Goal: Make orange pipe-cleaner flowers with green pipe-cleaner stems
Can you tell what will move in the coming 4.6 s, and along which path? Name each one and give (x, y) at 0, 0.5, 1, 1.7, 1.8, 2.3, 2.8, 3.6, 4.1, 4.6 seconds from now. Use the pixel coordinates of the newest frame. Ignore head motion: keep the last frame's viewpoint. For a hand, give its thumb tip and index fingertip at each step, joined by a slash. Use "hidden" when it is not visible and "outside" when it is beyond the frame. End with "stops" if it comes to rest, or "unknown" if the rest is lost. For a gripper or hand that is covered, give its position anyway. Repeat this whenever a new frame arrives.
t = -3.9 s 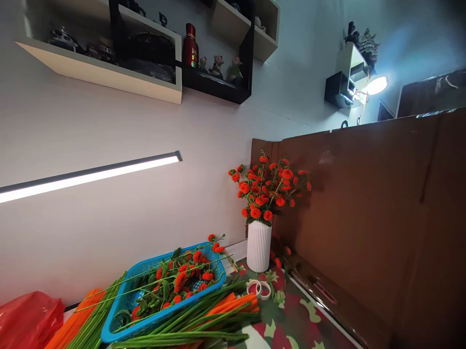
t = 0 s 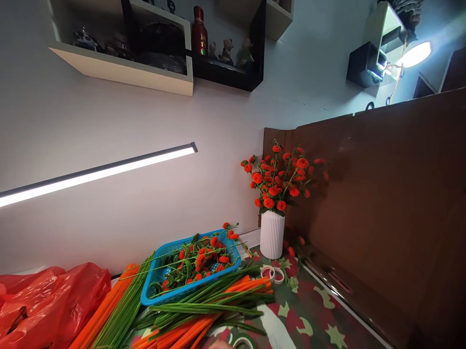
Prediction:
orange pipe-cleaner flower head: hidden (157, 344) outside hidden hidden hidden hidden hidden hidden hidden
orange pipe cleaner: hidden hidden hidden hidden hidden hidden (207, 310) (137, 259) (223, 300) (215, 305)
orange pipe cleaner: hidden hidden hidden hidden hidden hidden (206, 315) (136, 274) (230, 305) (249, 329)

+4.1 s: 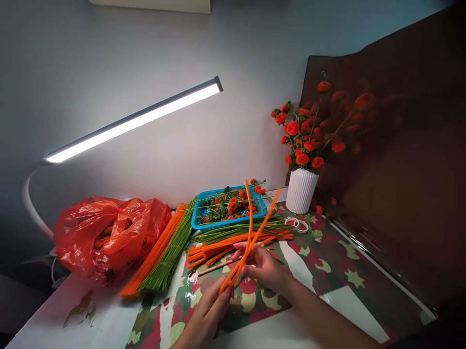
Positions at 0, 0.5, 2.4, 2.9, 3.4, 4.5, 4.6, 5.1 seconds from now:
orange pipe cleaner: (250, 236) (243, 238) (275, 300) (279, 303) (273, 300) (240, 275) stops
orange pipe cleaner: (255, 239) (271, 257) (190, 348) outside outside (226, 272) (226, 272) (227, 277)
left hand: (231, 287)/(234, 297) (234, 297)/(236, 310) (229, 261)/(237, 277) (232, 264)/(239, 281) (232, 263)/(240, 277) (235, 272)/(231, 281) (234, 272)/(229, 283) (237, 273)/(233, 285)
right hand: (242, 269)/(235, 249) (273, 229)/(260, 226) unknown

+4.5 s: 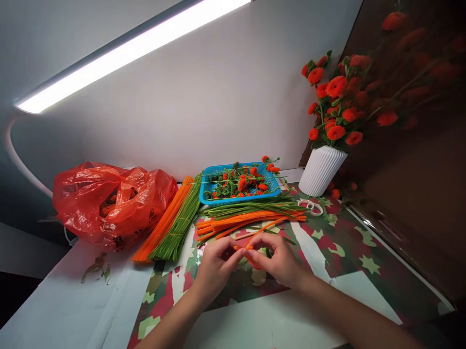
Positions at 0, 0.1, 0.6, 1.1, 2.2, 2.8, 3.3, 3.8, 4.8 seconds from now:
orange pipe cleaner: (252, 252) (250, 249) (250, 251) (248, 245) (250, 256) (296, 237) (299, 245) (291, 238) (307, 252)
orange pipe cleaner: (237, 248) (237, 248) (238, 252) (240, 244) (244, 257) (245, 250) (243, 252) (217, 296) (207, 317)
left hand: (246, 249)/(242, 256) (246, 249)/(240, 258) (248, 250)/(244, 260) (246, 247)/(247, 251) (246, 254)/(245, 264) (247, 249)/(240, 264) (243, 259)/(244, 268) (247, 248)/(237, 262) (245, 258)/(252, 252)
right hand: (248, 253)/(246, 254) (247, 257)/(244, 252) (248, 258)/(245, 254) (247, 252)/(242, 244) (250, 260)/(248, 255) (255, 249)/(255, 258) (251, 254)/(246, 254) (253, 254)/(246, 259) (252, 248)/(254, 252)

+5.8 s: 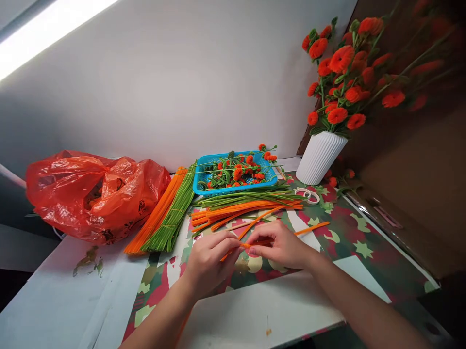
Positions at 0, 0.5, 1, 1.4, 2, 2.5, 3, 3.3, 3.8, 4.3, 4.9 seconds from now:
orange pipe cleaner: (297, 234) (297, 232) (295, 230) (310, 244) (293, 229) (305, 243) (300, 240) (298, 233) (321, 245) (323, 248) (297, 236)
orange pipe cleaner: (188, 316) (212, 299) (197, 301) (194, 315) (205, 290) (226, 262) (242, 241) (211, 292) (223, 293) (207, 291) (175, 267)
left hand: (240, 247)/(242, 251) (244, 246)/(242, 241) (247, 247)/(243, 261) (242, 249)/(247, 248) (244, 243)/(240, 254) (236, 243)/(239, 241) (236, 243)/(242, 245) (245, 247)/(242, 260) (243, 255)/(252, 253) (242, 251)/(246, 251) (239, 234)/(238, 243)
right hand: (249, 250)/(247, 251) (251, 240)/(252, 246) (251, 243)/(251, 249) (249, 245)/(253, 249) (251, 242)/(249, 250) (247, 246)/(251, 249) (248, 243)/(250, 248) (250, 242)/(252, 248) (249, 250)/(255, 257) (250, 247)/(251, 254) (249, 241)/(248, 249)

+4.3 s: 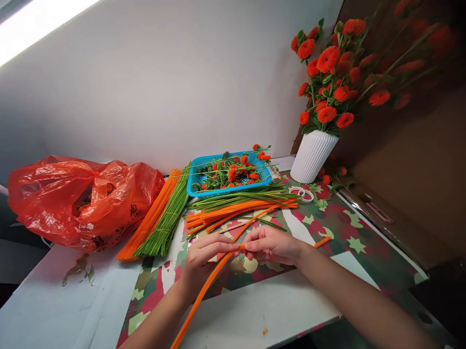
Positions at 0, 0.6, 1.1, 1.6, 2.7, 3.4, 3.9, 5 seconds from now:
orange pipe cleaner: (316, 245) (291, 235) (297, 241) (302, 244) (318, 254) (303, 250) (321, 251) (284, 282)
orange pipe cleaner: (201, 295) (168, 272) (183, 282) (190, 291) (172, 273) (173, 275) (188, 291) (179, 201)
left hand: (236, 252)/(241, 251) (234, 235)/(234, 244) (230, 242)/(234, 235) (234, 247)/(238, 247) (236, 241)/(235, 247) (235, 240)/(234, 240) (232, 255)/(243, 249) (237, 248)/(242, 249)
right hand: (244, 248)/(246, 255) (244, 242)/(244, 250) (242, 239)/(247, 245) (239, 248)/(249, 252) (239, 244)/(247, 247) (241, 242)/(247, 248) (248, 250)/(257, 252) (246, 256)/(254, 254)

